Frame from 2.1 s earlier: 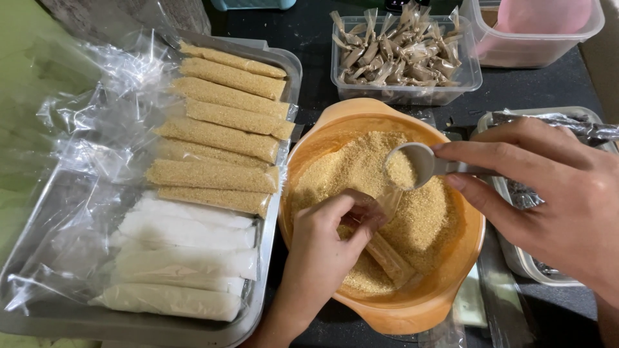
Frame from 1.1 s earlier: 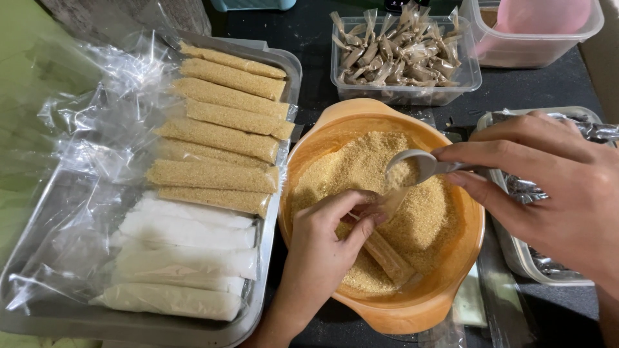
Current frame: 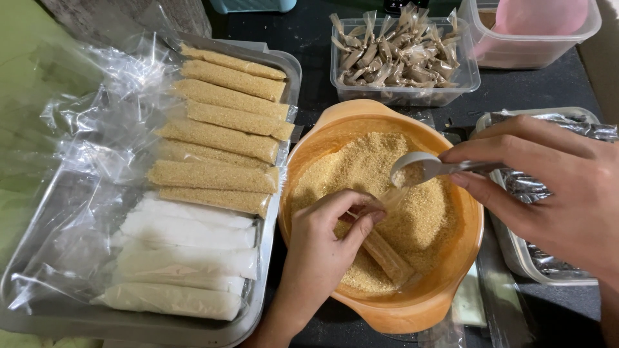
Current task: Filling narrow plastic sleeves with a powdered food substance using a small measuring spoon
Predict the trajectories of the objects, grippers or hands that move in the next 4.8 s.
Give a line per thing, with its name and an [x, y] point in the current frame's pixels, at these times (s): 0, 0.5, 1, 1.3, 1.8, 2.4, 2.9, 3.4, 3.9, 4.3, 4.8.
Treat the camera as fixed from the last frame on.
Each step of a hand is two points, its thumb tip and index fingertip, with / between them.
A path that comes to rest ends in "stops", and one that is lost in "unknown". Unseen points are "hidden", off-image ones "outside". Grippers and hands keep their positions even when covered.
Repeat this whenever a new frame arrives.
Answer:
gray measuring spoon: [450, 167] [451, 166] [449, 168] [444, 175] [435, 178] [414, 173] [407, 187] [438, 169] [429, 176] [422, 180] [419, 181]
left hand: [378, 218]/[379, 210] [377, 216]/[376, 209] [378, 223]/[366, 213] [386, 221]/[373, 207] [387, 219]/[373, 209] [380, 216]/[373, 202] [381, 217]/[373, 203] [376, 217]/[372, 206] [385, 217]/[371, 204] [383, 216]/[369, 202] [378, 214]/[371, 193]
right hand: [456, 178]/[450, 157] [457, 175]/[451, 154] [456, 178]/[448, 160] [451, 183]/[442, 164] [451, 182]/[432, 168] [444, 182]/[409, 164] [417, 192]/[396, 178] [451, 177]/[432, 155] [446, 181]/[431, 161] [451, 181]/[425, 169] [442, 190]/[420, 174]

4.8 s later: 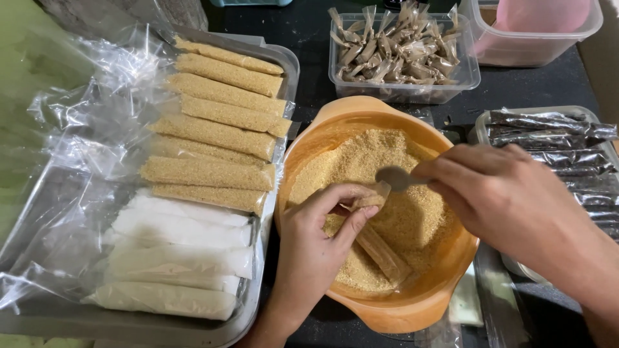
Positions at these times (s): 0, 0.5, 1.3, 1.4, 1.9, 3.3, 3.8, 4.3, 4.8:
gray measuring spoon: [416, 180] [412, 203] stops
clear plastic sleeve of tan powder: [368, 238] [366, 234] [375, 222] [381, 205] [393, 185] [384, 137] [237, 136] [203, 144] [204, 146]
left hand: [374, 213]/[367, 191] [366, 206]/[369, 189] [382, 217]/[374, 188] [392, 222]/[377, 195] [394, 228]/[386, 212] [360, 201]/[344, 189] [375, 217]/[377, 215] [371, 222]/[380, 212] [377, 210]/[367, 215]
right hand: [439, 188]/[417, 173] [410, 237]/[380, 203] [423, 232]/[386, 187] [432, 229]/[395, 179] [449, 216]/[408, 179] [395, 132]/[382, 132] [212, 120]/[204, 110] [178, 127]/[166, 119] [364, 195]/[357, 185]

